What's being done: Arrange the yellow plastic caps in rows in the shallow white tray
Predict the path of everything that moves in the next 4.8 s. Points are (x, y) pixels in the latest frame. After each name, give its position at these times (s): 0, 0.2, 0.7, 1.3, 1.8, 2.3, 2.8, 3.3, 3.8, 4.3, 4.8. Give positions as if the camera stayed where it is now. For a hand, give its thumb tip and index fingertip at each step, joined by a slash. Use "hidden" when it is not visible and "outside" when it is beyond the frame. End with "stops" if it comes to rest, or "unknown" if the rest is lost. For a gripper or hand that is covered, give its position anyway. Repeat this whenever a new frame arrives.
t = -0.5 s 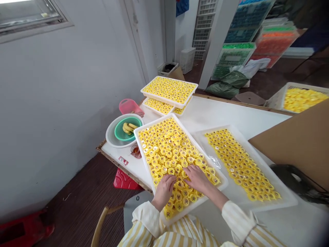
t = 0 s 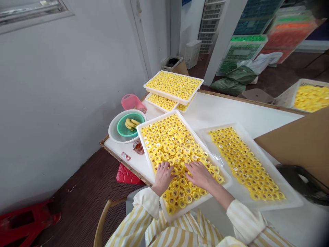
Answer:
left hand: (173, 175)/(174, 169) (172, 187)/(172, 178) (168, 168)/(167, 162) (170, 175)/(172, 170) (178, 163)/(178, 159) (182, 168)/(182, 167) (173, 162)/(175, 157) (164, 168)/(167, 165) (168, 172)/(168, 168) (157, 156)/(160, 152) (160, 157)/(162, 156)
right hand: (186, 172)/(184, 167) (182, 167)/(181, 165) (175, 172)/(176, 172) (178, 171)/(175, 169) (189, 162)/(187, 159) (194, 169)/(191, 164) (185, 163)/(183, 160) (173, 164)/(169, 159) (175, 163)/(171, 160) (168, 157)/(167, 152) (162, 163)/(162, 159)

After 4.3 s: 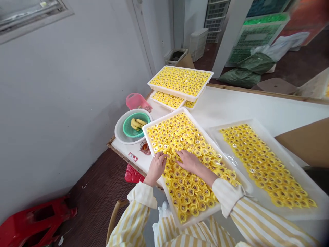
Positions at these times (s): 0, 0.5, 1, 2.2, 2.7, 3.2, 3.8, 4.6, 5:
left hand: (165, 159)/(168, 155) (168, 160)/(171, 159) (161, 150)/(163, 145) (189, 158)/(192, 151) (191, 159)/(195, 156) (188, 157)/(192, 155) (195, 175)/(196, 165) (205, 173)/(206, 164) (216, 174)/(218, 162)
right hand: (177, 160)/(176, 154) (171, 166)/(171, 162) (176, 156)/(173, 152) (207, 163)/(203, 149) (209, 172)/(200, 159) (205, 167)/(200, 157) (200, 160)/(197, 155) (212, 155)/(211, 151) (221, 162)/(222, 163)

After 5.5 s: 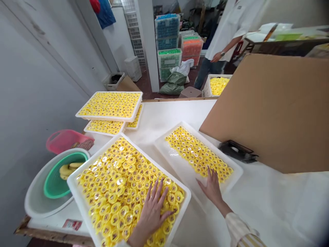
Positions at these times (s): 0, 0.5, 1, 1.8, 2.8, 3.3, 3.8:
handful of yellow caps: (210, 173) (196, 172) (194, 176) (194, 177) (141, 186) hidden hidden
left hand: (169, 212)/(167, 189) (167, 203)/(174, 191) (167, 209)/(171, 192) (167, 211)/(170, 193) (110, 215)/(107, 200) (127, 205)/(129, 198) (131, 211)/(130, 201)
right hand: (199, 177)/(208, 167) (189, 176)/(193, 166) (188, 184)/(187, 176) (189, 181)/(188, 173) (140, 201)/(135, 184) (132, 197)/(128, 182) (139, 202)/(132, 197)

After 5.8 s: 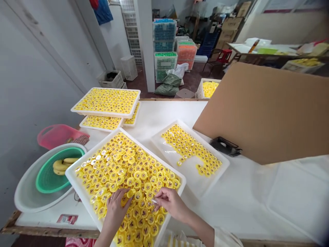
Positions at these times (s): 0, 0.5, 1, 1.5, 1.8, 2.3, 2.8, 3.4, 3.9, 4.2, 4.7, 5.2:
yellow plastic cap: (129, 194) (128, 194) (127, 195) (127, 195) (167, 199) (192, 195) (205, 192) (201, 201) (196, 202) (194, 204) (181, 211) (125, 190)
small round picture insert: (155, 201) (166, 199) (173, 195) (180, 196) (190, 195) (199, 189) (206, 192) (201, 196) (197, 201) (194, 204) hidden hidden
left hand: (129, 196)/(129, 190) (129, 196)/(126, 190) (128, 199)/(125, 190) (130, 201)/(123, 191) (169, 203)/(162, 191) (192, 199)/(184, 189) (206, 199)/(201, 185) (190, 203)/(188, 194) (193, 200)/(189, 194) (187, 202)/(185, 196) (184, 209)/(180, 204) (131, 189)/(128, 186)
right hand: (153, 200)/(156, 199) (166, 196)/(166, 199) (175, 194)/(172, 197) (183, 195)/(181, 197) (194, 193)/(190, 197) (205, 190)/(201, 193) (214, 193)/(212, 193) (213, 213)/(210, 198) (204, 214)/(197, 192) (201, 213)/(190, 196) (186, 218)/(181, 201) (192, 194)/(189, 187)

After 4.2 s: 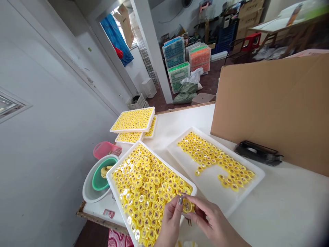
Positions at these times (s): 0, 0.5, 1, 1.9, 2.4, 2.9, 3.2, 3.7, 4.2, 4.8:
yellow plastic cap: (187, 205) (178, 211) (142, 192) hidden hidden hidden hidden hidden hidden hidden
yellow plastic cap: hidden hidden hidden (223, 179) (212, 186) (202, 197) (197, 202) (196, 208) (200, 209) (205, 210)
left hand: (180, 202)/(184, 200) (177, 208)/(179, 207) (146, 191)/(145, 189) unknown
right hand: (188, 212)/(181, 196) (181, 218)/(179, 203) (198, 202)/(198, 196) (222, 181)/(228, 183) (215, 190)/(214, 189) (209, 206)/(203, 193) (207, 212)/(200, 199) (209, 220)/(193, 205) (213, 219)/(202, 206) (218, 224)/(212, 206)

